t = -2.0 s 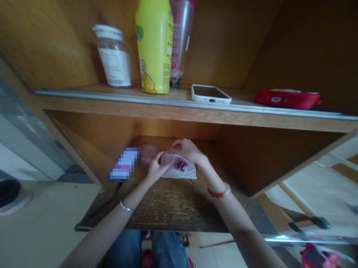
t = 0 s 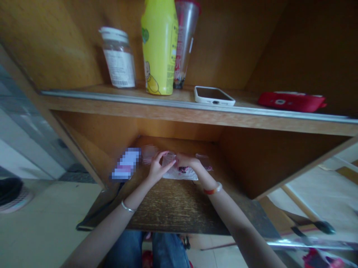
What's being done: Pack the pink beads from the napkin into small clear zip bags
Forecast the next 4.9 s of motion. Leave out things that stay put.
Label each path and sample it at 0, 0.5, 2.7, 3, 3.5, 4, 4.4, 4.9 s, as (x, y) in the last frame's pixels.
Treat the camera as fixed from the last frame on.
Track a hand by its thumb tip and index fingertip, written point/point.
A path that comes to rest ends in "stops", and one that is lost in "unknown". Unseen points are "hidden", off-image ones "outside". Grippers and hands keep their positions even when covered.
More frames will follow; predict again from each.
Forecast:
left hand: (173, 161)/(169, 152) (173, 161)/(170, 154) (176, 164)/(172, 154) (175, 164)/(171, 154) (172, 159)/(167, 154) (164, 153)/(163, 154) (162, 153)/(162, 154) (167, 155)/(166, 156)
right hand: (177, 166)/(176, 166) (172, 152)/(171, 153) (183, 156)/(178, 151) (175, 155)/(173, 152) (178, 157)/(175, 158) stops

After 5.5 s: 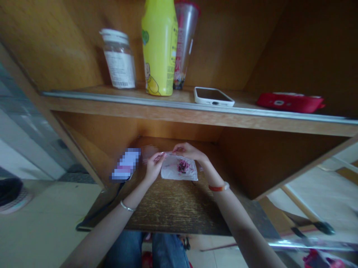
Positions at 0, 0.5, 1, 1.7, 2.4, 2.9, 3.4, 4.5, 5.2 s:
small clear zip bag: (169, 161) (169, 161) (169, 162) (170, 163) (168, 162) (189, 166) (206, 164) stops
left hand: (166, 155)/(166, 156) (167, 155)/(166, 155) (167, 156)/(166, 156) (167, 156)/(168, 158) (163, 155)/(165, 155) (187, 162)/(183, 153) (202, 167)/(198, 157) (153, 159)/(154, 155) (154, 156)/(156, 149)
right hand: (173, 155)/(173, 155) (171, 156)/(170, 156) (170, 157)/(169, 157) (168, 159)/(170, 160) (168, 154)/(167, 158) (190, 158)/(186, 157) (208, 163)/(207, 156) (175, 170)/(171, 167) (174, 172)/(170, 171)

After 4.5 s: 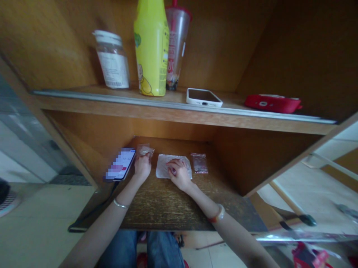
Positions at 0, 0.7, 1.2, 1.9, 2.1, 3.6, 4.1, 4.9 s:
small clear zip bag: (145, 150) (146, 151) (176, 156) (171, 163) (170, 163) (177, 157) (175, 154) (178, 157)
left hand: (148, 159)/(149, 155) (149, 156)/(151, 148) (171, 168)/(174, 160) (167, 164)/(172, 157) (167, 163)/(168, 156) (169, 165)/(171, 163) stops
right hand: (170, 169)/(165, 166) (169, 171)/(164, 170) (168, 170)/(169, 165) (174, 163)/(170, 161) (175, 162)/(172, 161) (173, 164)/(170, 163) stops

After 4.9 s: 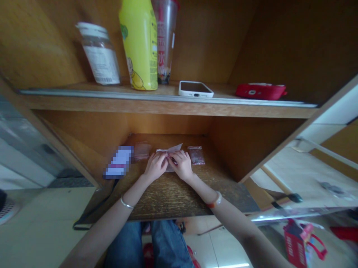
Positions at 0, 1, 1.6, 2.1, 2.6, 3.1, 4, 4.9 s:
small clear zip bag: (175, 150) (173, 145) (172, 147) (168, 146) (166, 146) (165, 151) (165, 154) (169, 155)
left hand: (166, 159)/(168, 156) (166, 159)/(169, 157) (167, 157)/(166, 160) (167, 158)/(168, 160) (166, 158)/(168, 158) (166, 159)/(169, 147) (167, 155)/(158, 143) (166, 158)/(163, 146)
right hand: (169, 158)/(168, 156) (171, 157)/(169, 157) (171, 156)/(172, 158) (171, 157)/(167, 154) (172, 157)/(170, 148) (170, 159)/(169, 152) (168, 163)/(167, 160) (172, 156)/(170, 155)

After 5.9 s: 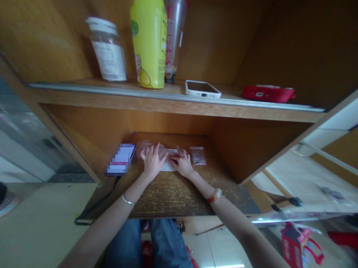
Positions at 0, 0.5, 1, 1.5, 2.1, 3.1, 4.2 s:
left hand: (166, 153)/(160, 143) (168, 157)/(166, 146) (169, 160)/(169, 148) (168, 155)/(163, 145) (167, 154)/(162, 145) (167, 159)/(168, 149) (169, 159)/(168, 149)
right hand: (170, 160)/(169, 157) (171, 160)/(170, 159) (173, 154)/(172, 154) (171, 158)/(171, 157) (169, 162)/(167, 160) (174, 154)/(172, 153) (174, 153)/(173, 152)

